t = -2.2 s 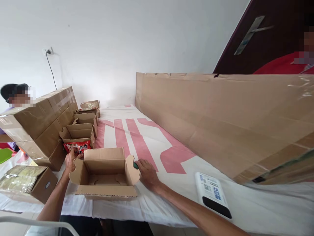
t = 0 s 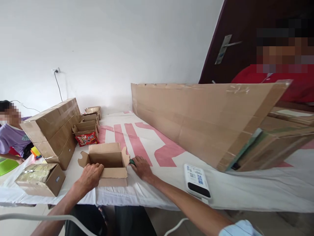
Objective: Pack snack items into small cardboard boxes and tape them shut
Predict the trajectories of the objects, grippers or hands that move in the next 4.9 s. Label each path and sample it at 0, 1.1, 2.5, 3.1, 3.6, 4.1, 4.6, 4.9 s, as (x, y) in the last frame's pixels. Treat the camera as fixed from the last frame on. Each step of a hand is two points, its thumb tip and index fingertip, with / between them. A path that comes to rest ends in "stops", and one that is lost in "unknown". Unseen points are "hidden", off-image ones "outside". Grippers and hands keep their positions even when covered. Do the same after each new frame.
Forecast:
small empty open cardboard box: (105, 164) (84, 142) hidden (83, 144) stops
small cardboard box with crinkled tape: (41, 179) (41, 179) (41, 179) (41, 179) (44, 180) (55, 181) (96, 180) (99, 180)
left hand: (97, 176)/(102, 172) (84, 152)/(84, 148) unknown

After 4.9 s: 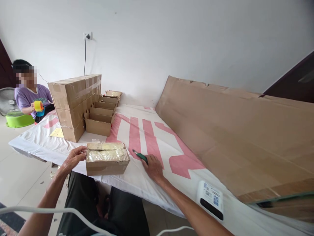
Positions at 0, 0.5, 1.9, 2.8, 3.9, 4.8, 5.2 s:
green utility knife: (141, 156) (142, 157) (106, 146) (123, 144) (115, 141) (142, 143) (144, 151)
left hand: (89, 154)/(89, 151) (90, 155)/(92, 152) (91, 159)/(97, 149) (94, 153)/(97, 145) (95, 154)/(97, 146) (95, 154)/(96, 144) (98, 161)/(97, 142)
right hand: (143, 159)/(143, 159) (143, 160)/(143, 160) (109, 146)/(107, 148) (125, 141)/(133, 146) (118, 140)/(116, 143) (143, 139)/(147, 143) (145, 153)/(143, 153)

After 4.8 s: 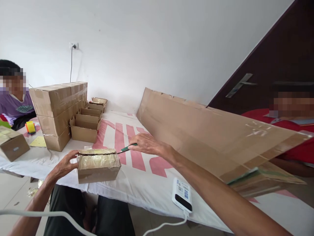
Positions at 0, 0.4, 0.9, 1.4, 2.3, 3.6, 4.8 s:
green utility knife: (127, 149) (129, 156) (123, 160) hidden hidden hidden hidden
left hand: (81, 163)/(82, 152) (84, 170)/(84, 150) (85, 171)/(84, 146) (83, 153)/(79, 142) (80, 144)/(82, 143) (81, 143)/(83, 147) (85, 141)/(81, 139)
right hand: (127, 145)/(130, 148) (130, 158)/(128, 158) (122, 156)/(121, 153) (110, 152)/(110, 143) (100, 142)/(101, 143) (100, 142)/(101, 143) (101, 139)/(103, 142)

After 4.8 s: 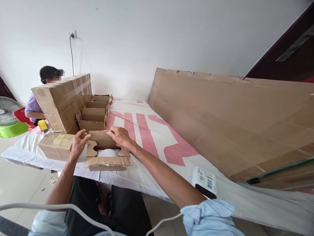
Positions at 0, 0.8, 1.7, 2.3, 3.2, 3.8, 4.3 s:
left hand: (90, 135)/(88, 134) (93, 150)/(92, 153) (88, 148)/(88, 154) (91, 154)/(92, 151) (91, 155)/(89, 152) (88, 150)/(88, 149) (89, 150)/(91, 150)
right hand: (108, 132)/(110, 134) (107, 136)/(106, 138) (105, 146)/(108, 150) (106, 142)/(108, 149) (106, 143)/(110, 149) (91, 146)/(91, 150) (89, 149)/(88, 147)

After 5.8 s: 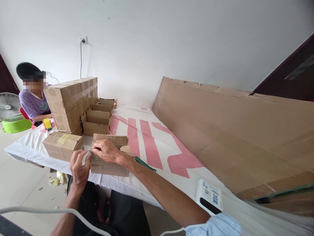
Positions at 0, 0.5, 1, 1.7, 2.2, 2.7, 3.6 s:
left hand: (89, 152)/(88, 151) (92, 155)/(95, 153) (93, 156)/(90, 152) (93, 157)/(94, 158) (92, 155)/(90, 152) (92, 152)/(92, 148) (100, 160)/(100, 155)
right hand: (94, 150)/(95, 155) (94, 150)/(93, 153) (92, 152)/(94, 156) (92, 151)/(94, 156) (98, 147)/(97, 152) (103, 150)/(100, 152) (117, 139)/(116, 143)

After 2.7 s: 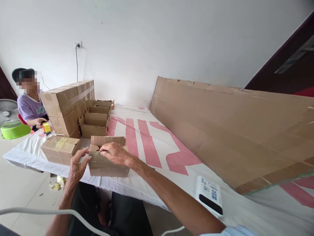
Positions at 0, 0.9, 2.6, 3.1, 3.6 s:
left hand: (90, 155)/(91, 150) (99, 162)/(99, 157) (91, 155)/(89, 152) (90, 157)/(89, 156) (94, 162)/(90, 151)
right hand: (101, 152)/(98, 154) (115, 140)/(115, 144) unknown

